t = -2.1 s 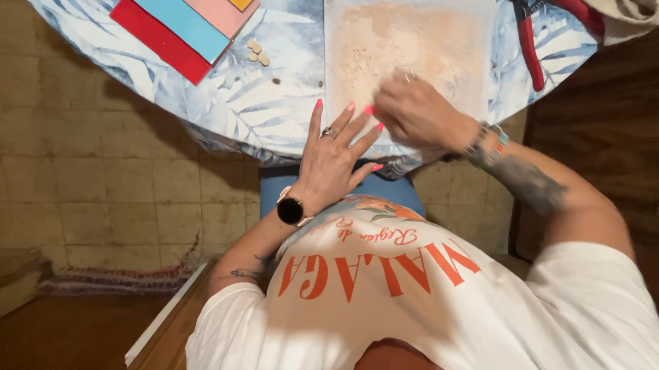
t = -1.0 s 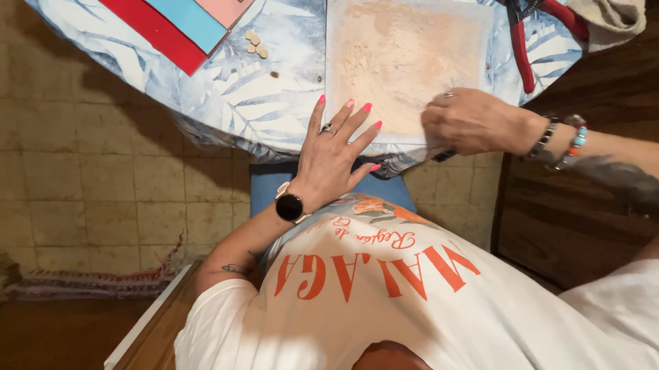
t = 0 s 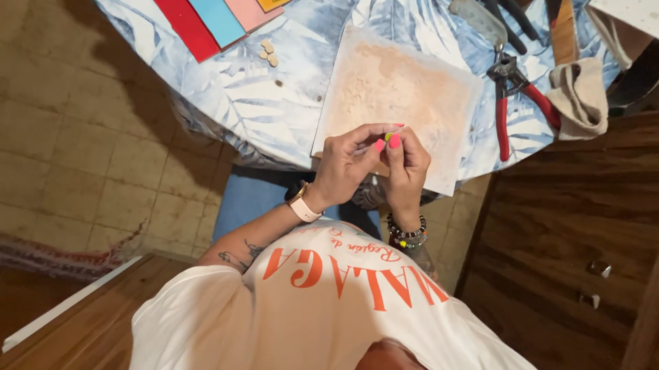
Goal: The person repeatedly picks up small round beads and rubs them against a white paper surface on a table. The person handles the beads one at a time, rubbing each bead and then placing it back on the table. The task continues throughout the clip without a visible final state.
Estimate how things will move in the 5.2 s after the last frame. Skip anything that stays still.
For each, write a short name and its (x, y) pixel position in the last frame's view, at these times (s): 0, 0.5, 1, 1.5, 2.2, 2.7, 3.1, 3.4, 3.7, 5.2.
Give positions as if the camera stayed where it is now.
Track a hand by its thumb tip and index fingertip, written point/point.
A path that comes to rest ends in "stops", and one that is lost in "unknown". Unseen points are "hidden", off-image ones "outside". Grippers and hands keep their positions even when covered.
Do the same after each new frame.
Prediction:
small round green bead: (388, 137) (389, 138) (389, 139) (389, 142) (393, 145) (394, 149) (395, 147) (392, 149) (393, 149) hidden
left hand: (381, 142)/(393, 127) (386, 145)/(393, 129) (387, 148)/(392, 130) (387, 152)/(391, 134) (389, 156)/(395, 137) (389, 158)/(396, 141) (387, 157)/(396, 141) (390, 160)/(394, 139) (386, 162)/(391, 142) (371, 192)/(388, 165)
right hand: (392, 137)/(379, 152) (394, 138)/(379, 157) (396, 140)/(382, 157) (393, 142)/(383, 154) (400, 143)/(389, 159) (398, 148)/(388, 166) (395, 149)/(386, 165) (394, 151)/(387, 165) (399, 148)/(393, 162) (410, 157)/(410, 152)

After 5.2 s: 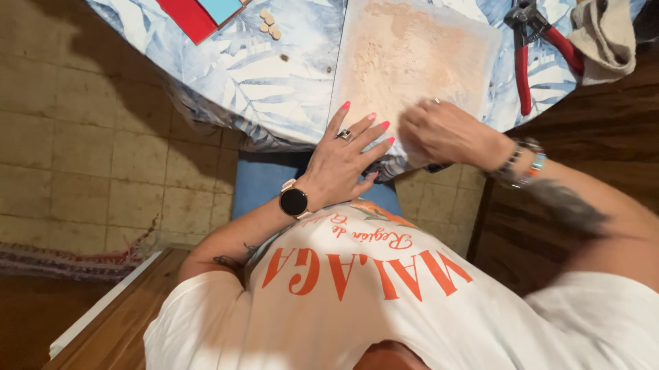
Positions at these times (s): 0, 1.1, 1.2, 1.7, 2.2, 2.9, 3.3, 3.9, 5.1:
small round green bead: hidden (416, 127) (415, 131) hidden hidden (445, 124) (449, 126) (436, 118) outside
left hand: (374, 171)/(390, 140) (401, 140)/(411, 121) (400, 141)/(409, 121) (381, 167)/(389, 135) (384, 159)/(388, 125) (413, 138)/(426, 113) (411, 143)/(425, 115) (409, 134)/(423, 101) (286, 55)/(271, 25)
right hand: (415, 129)/(414, 123) (409, 124)/(408, 142) (410, 129)/(408, 142) (392, 116)/(399, 116) (449, 121)/(447, 120) (429, 121)/(418, 139) (433, 124)/(419, 144) (422, 118)/(416, 130) (434, 67)/(442, 81)

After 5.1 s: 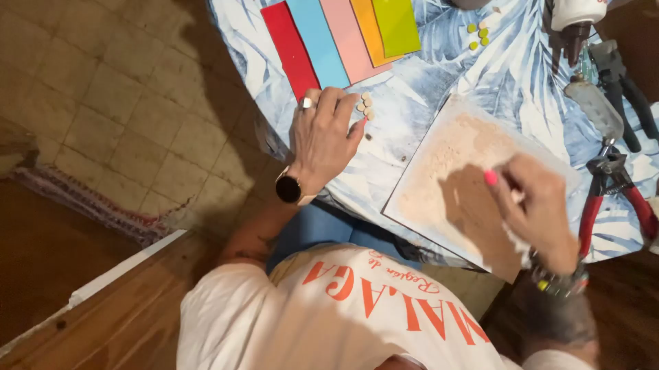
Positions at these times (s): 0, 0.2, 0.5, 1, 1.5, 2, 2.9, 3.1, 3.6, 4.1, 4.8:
small round bead, green with beige back: (360, 107) (361, 105) (373, 121) (440, 191) (443, 198) (440, 201) hidden hidden hidden hidden (451, 211)
left hand: (359, 121)/(356, 96) (360, 114)/(357, 100) (378, 128)/(375, 119) (444, 199)/(448, 189) (444, 210)/(456, 199) (437, 208)/(450, 199) (410, 241)/(427, 213) (408, 241)/(429, 212) (406, 241)/(429, 213) (405, 241)/(428, 212) (440, 227)/(454, 200)
right hand: (490, 169)/(495, 184) (477, 216)/(474, 228) (456, 200)/(444, 210) (441, 185)/(425, 192) (440, 194)/(429, 200) (443, 199)/(425, 211) (430, 151)/(437, 157) (450, 210)/(453, 207) (424, 154)/(431, 157) (430, 180)/(437, 180) (460, 214)/(454, 225)

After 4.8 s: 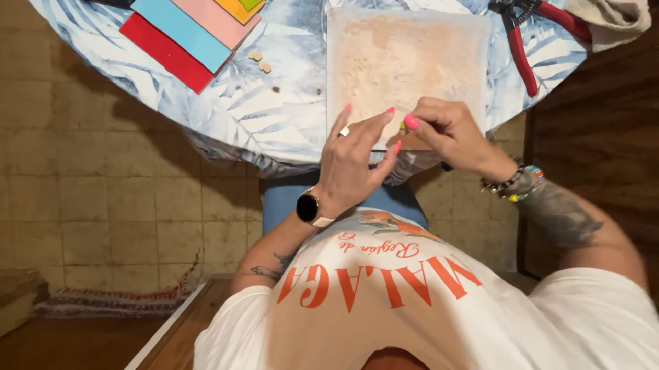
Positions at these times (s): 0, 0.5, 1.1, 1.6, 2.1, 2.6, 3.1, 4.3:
small round bead, green with beige back: (403, 125) (398, 125) hidden hidden (394, 127) (392, 127) (388, 130) hidden
left hand: (397, 145)/(394, 113) (393, 136)/(397, 119) (388, 173)/(390, 143) (384, 173)/(388, 143) (392, 140)/(390, 117) (386, 135)/(392, 118) (385, 141)/(392, 119) (375, 171)/(378, 142)
right hand: (410, 124)/(413, 137) (401, 124)/(402, 142) (382, 114)/(389, 114) (433, 138)/(436, 137) (400, 125)/(404, 143) (397, 127)/(402, 148) (393, 130)/(399, 150) (423, 133)/(424, 130)

